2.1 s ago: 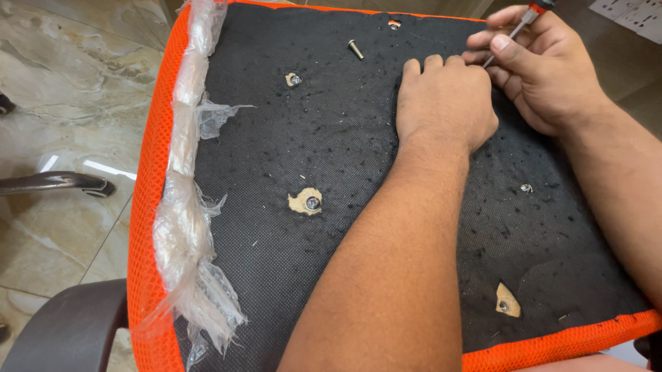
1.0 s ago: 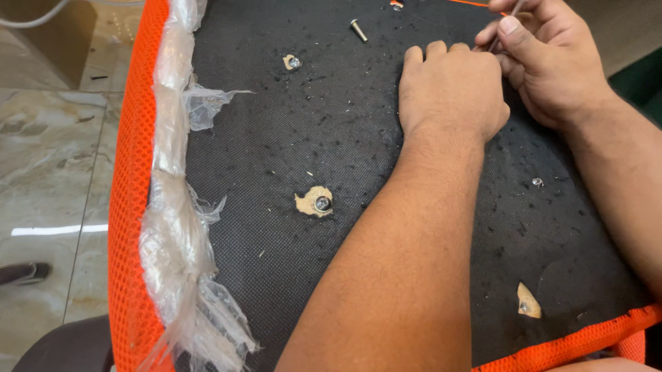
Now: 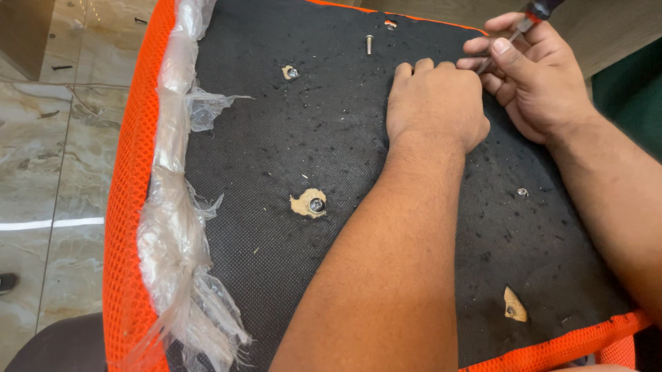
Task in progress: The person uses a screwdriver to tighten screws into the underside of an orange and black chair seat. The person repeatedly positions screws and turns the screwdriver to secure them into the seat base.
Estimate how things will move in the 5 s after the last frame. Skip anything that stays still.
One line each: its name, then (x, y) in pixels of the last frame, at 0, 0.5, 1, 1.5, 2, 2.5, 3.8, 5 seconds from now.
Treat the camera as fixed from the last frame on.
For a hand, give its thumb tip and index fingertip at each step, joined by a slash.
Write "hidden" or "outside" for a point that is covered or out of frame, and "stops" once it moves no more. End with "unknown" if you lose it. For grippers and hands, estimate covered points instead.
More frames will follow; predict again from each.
red and black screwdriver: (528, 23) (514, 9) (514, 16) (513, 18) (519, 9) (514, 6) (521, 3) outside
left hand: (465, 115)/(460, 105) (462, 111)/(456, 102) (463, 111)/(457, 103) (460, 104)/(455, 95) (459, 110)/(453, 103) (454, 112)/(444, 104) stops
right hand: (499, 43)/(493, 29) (494, 46)/(487, 34) (501, 43)/(490, 31) (506, 38)/(500, 25) (506, 39)/(500, 27) (487, 38)/(478, 29) (482, 43)/(484, 36) (481, 53)/(478, 38)

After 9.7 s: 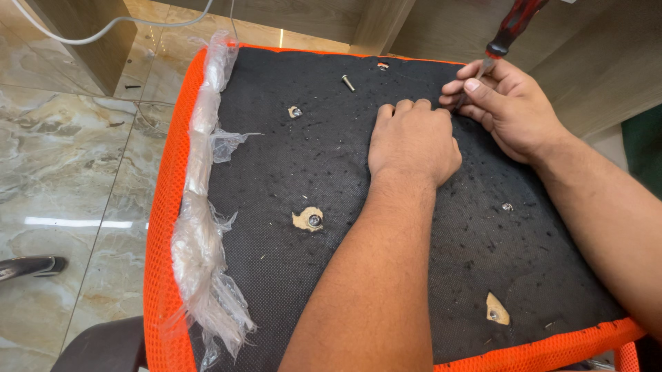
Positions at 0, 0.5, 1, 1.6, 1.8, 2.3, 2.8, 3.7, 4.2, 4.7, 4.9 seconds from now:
red and black screwdriver: (502, 41) (493, 39) (502, 39) (503, 43) (495, 39) (503, 40) (504, 42) (500, 38) (529, 43) (534, 38) (541, 34)
left hand: (447, 141)/(435, 135) (446, 141)/(435, 134) (447, 140)/(435, 133) (447, 141)/(435, 135) (447, 142)/(435, 135) (448, 141)/(435, 135) (449, 141)/(436, 133) (447, 144)/(437, 132) (451, 148)/(443, 134) (445, 152)/(435, 136) (440, 152)/(430, 139)
right hand: (470, 82)/(464, 74) (471, 83)/(464, 72) (474, 81)/(469, 71) (471, 82)/(469, 76) (475, 81)/(465, 73) (474, 80)/(469, 73) (473, 82)/(469, 74) (480, 76)/(476, 67) (495, 76)/(492, 71) (492, 79)/(490, 76) (488, 83)/(484, 79)

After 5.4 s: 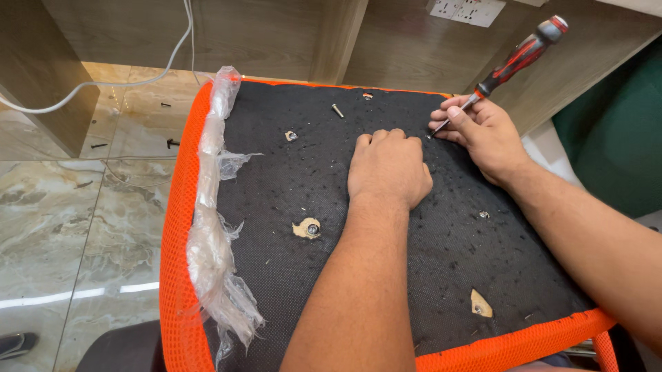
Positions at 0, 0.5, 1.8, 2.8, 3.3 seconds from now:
red and black screwdriver: (501, 74) (501, 84) (505, 85) (361, 69) (367, 72)
orange and black chair seat: (353, 203) (357, 203) (361, 200) (367, 220) (370, 222)
small metal screw: (428, 136) (423, 141) (388, 146) stops
left hand: (420, 167)/(409, 158) (415, 168)/(409, 158) (240, 126)/(188, 97) (305, 151)/(296, 134) (311, 144)/(297, 139)
right hand: (453, 109)/(445, 105) (445, 116)/(446, 118) (441, 107)/(425, 114) (321, 105)/(315, 116) (324, 107)/(316, 119)

